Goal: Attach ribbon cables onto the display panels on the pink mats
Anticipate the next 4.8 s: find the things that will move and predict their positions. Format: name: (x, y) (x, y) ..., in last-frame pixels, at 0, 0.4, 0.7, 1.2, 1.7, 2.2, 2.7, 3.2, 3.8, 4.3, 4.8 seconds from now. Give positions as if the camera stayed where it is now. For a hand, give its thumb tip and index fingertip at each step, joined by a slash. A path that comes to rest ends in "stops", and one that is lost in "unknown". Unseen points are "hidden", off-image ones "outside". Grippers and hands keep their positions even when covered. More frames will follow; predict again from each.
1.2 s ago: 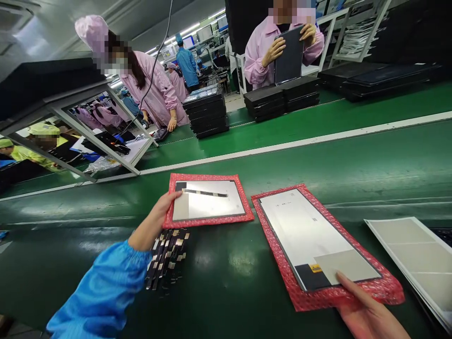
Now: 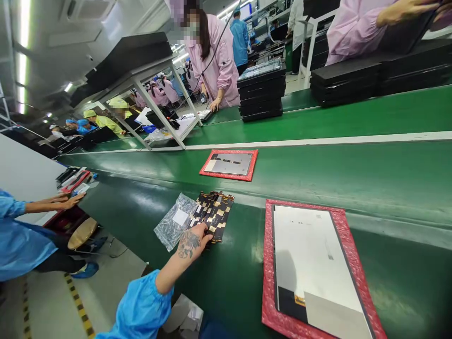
black ribbon cable: hidden hidden (206, 217) (311, 254) (342, 250) (390, 310) (382, 283) (374, 258) (304, 257) (298, 260) (299, 261)
left hand: (209, 236)/(208, 235) (209, 234)/(205, 237) (201, 228)/(200, 233) (293, 274)/(283, 282) (300, 287)/(298, 282) (275, 290)/(274, 261) (205, 197)/(204, 186) (284, 298)/(289, 289) (285, 301)/(293, 294) (282, 302)/(294, 300) (282, 302)/(293, 301)

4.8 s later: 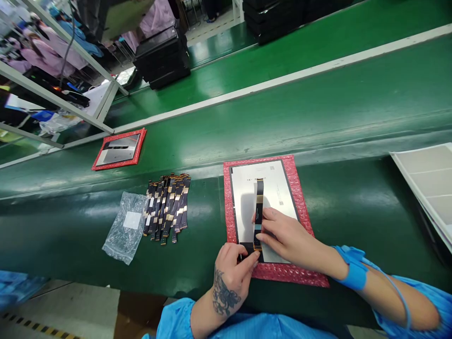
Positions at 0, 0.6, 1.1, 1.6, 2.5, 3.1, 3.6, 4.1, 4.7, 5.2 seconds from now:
display panel on pink bubble mat: (266, 212) (266, 212) (266, 212) (266, 212) (266, 212) (233, 170) (200, 130) (161, 135) stops
black ribbon cable: (258, 215) (258, 214) (258, 214) (257, 214) (257, 215) (220, 163) (198, 126) (159, 131) stops
left hand: (250, 258)/(258, 252) (250, 257)/(258, 252) (249, 258)/(259, 252) (251, 263)/(257, 249) (221, 268)/(216, 238) (190, 171)/(189, 162) (162, 111)/(162, 113) (167, 178)/(162, 178) (171, 219)/(170, 215) (163, 218)/(162, 213)
right hand: (259, 231)/(264, 240) (259, 231)/(266, 240) (259, 232)/(265, 241) (259, 231)/(265, 240) (280, 264)/(273, 233) (271, 290)/(263, 258) unknown

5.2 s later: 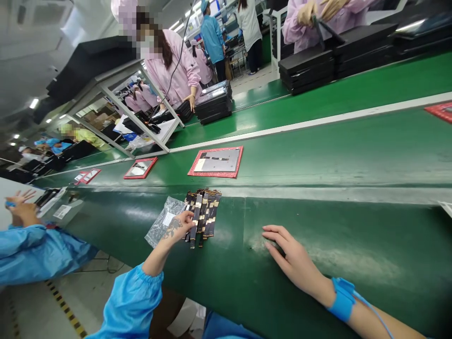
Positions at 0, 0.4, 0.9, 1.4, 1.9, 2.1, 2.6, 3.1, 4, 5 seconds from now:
black ribbon cable: (189, 215) (184, 215) (280, 204) (284, 200) (284, 203) (284, 204) (285, 204) (283, 206) (281, 207) (277, 208)
left hand: (195, 223)/(194, 219) (185, 218)/(179, 220) (284, 215)/(280, 211) (285, 213)/(286, 204) (284, 214)/(283, 200) (284, 216)/(285, 201) (284, 215)/(285, 202) (285, 214)/(286, 202) (285, 215)/(287, 204) (281, 211)/(281, 201)
right hand: (270, 242)/(262, 239) (270, 242)/(262, 239) (291, 212)/(282, 212) (290, 216)/(285, 197) (289, 216)/(284, 197) (290, 217)/(284, 201) (288, 217)/(283, 199) (287, 215)/(282, 207) (284, 220)/(278, 210) (328, 132)/(326, 128)

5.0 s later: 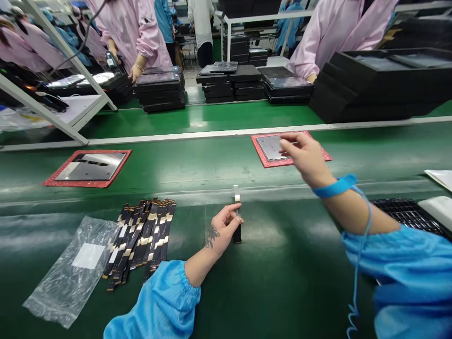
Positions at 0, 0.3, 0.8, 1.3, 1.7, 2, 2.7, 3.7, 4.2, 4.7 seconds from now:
black ribbon cable: (237, 215) (239, 214) (241, 212) (220, 205) (215, 245) (253, 246) (269, 220) (247, 242) stops
display panel on pink bubble mat: (286, 148) (285, 147) (279, 164) (268, 194) (251, 247) (251, 247) (249, 244) (246, 239) stops
left hand: (242, 217)/(240, 206) (242, 218)/(244, 208) (242, 218)/(247, 209) (225, 211)/(224, 199) (216, 248)/(216, 233) (257, 262)/(259, 250) (225, 251)/(226, 233) (238, 291)/(244, 281) (238, 290)/(244, 282) (237, 290)/(243, 288)
right hand: (278, 142)/(276, 138) (306, 146)/(321, 149) unknown

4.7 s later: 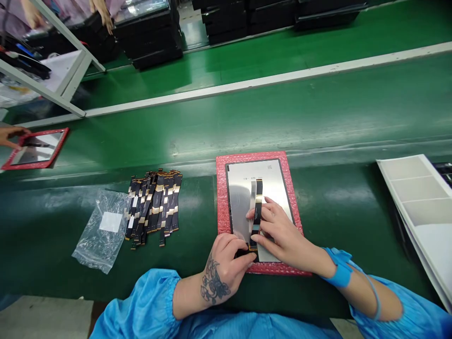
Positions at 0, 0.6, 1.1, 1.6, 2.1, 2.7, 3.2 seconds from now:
right hand: (253, 232)/(261, 240) (253, 232)/(262, 240) (251, 233)/(261, 240) (252, 233)/(262, 240) (252, 234)/(262, 241) (252, 233)/(259, 241) (276, 191)/(281, 180)

